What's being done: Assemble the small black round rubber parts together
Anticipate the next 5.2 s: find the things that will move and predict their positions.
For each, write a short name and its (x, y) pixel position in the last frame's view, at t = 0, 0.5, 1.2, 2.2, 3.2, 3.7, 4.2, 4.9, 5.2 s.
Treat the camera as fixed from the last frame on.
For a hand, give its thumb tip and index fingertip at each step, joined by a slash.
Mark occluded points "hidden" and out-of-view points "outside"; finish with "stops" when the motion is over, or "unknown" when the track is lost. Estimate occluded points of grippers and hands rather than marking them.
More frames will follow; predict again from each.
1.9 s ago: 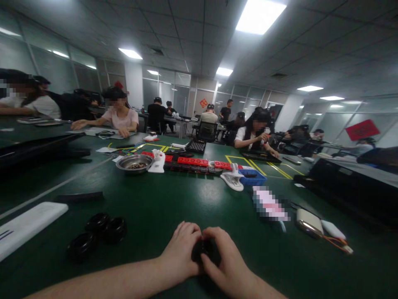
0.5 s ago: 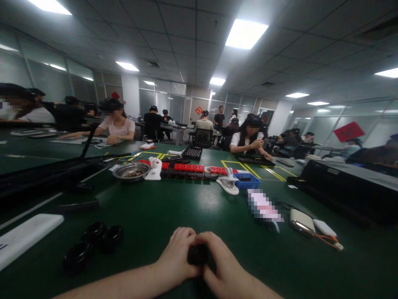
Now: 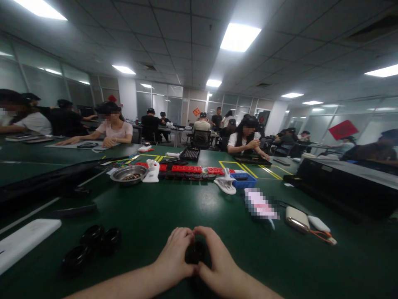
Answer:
right hand: (203, 265)/(195, 232) (201, 259)/(197, 232) (203, 259)/(194, 236) (199, 252)/(198, 233) (201, 253)/(196, 232) (200, 261)/(193, 236) (201, 260)/(194, 231) (198, 253)/(195, 231) (199, 254)/(197, 229)

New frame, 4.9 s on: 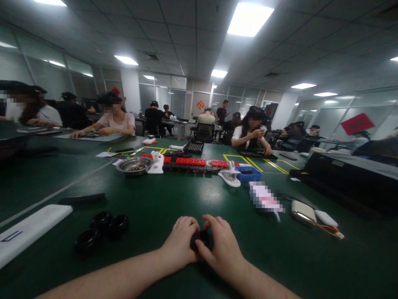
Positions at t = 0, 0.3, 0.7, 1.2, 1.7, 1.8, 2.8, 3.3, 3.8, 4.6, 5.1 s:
right hand: (203, 241)/(200, 220) (204, 241)/(201, 218) (208, 251)/(198, 227) (208, 251)/(196, 228) (206, 246)/(198, 230) (207, 249)/(198, 232) (206, 248)/(199, 226) (207, 241)/(200, 224) (204, 245)/(199, 229) (204, 244)/(201, 223) (206, 246)/(200, 227)

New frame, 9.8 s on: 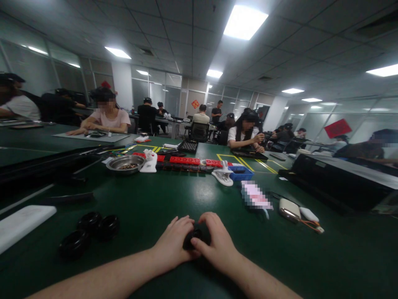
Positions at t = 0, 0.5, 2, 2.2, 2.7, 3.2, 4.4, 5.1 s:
right hand: (197, 240)/(197, 227) (194, 243)/(195, 227) (203, 244)/(191, 230) (199, 241)/(196, 222) (200, 245)/(194, 229) (199, 242)/(195, 231) (204, 247)/(191, 229) (197, 244)/(199, 228)

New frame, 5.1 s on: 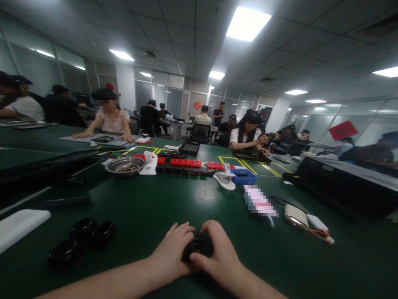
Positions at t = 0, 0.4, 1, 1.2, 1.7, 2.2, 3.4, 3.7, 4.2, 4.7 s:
right hand: (196, 256)/(199, 237) (199, 258)/(192, 235) (198, 256)/(196, 239) (203, 259)/(191, 243) (201, 257)/(191, 236) (201, 259)/(191, 236) (197, 252)/(195, 240) (201, 254)/(194, 234) (199, 255)/(195, 237) (199, 254)/(197, 237)

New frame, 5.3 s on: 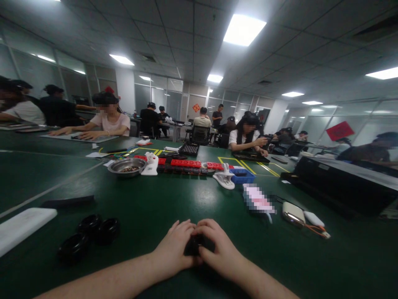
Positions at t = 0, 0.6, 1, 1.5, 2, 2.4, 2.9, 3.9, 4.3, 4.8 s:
left hand: (199, 264)/(201, 233) (199, 266)/(200, 235) (198, 266)/(200, 236) (199, 264)/(200, 233) (198, 265)/(200, 235) (198, 263)/(200, 235) (200, 265)/(197, 246) (199, 263)/(200, 234) (199, 263)/(199, 235) (200, 264)/(199, 239)
right hand: (202, 249)/(192, 237) (200, 248)/(196, 231) (200, 247)/(197, 228) (199, 251)/(194, 236) (203, 250)/(194, 237) (200, 256)/(193, 243) (198, 237)/(200, 239) (198, 248)/(202, 236) (197, 250)/(195, 225) (197, 248)/(195, 231)

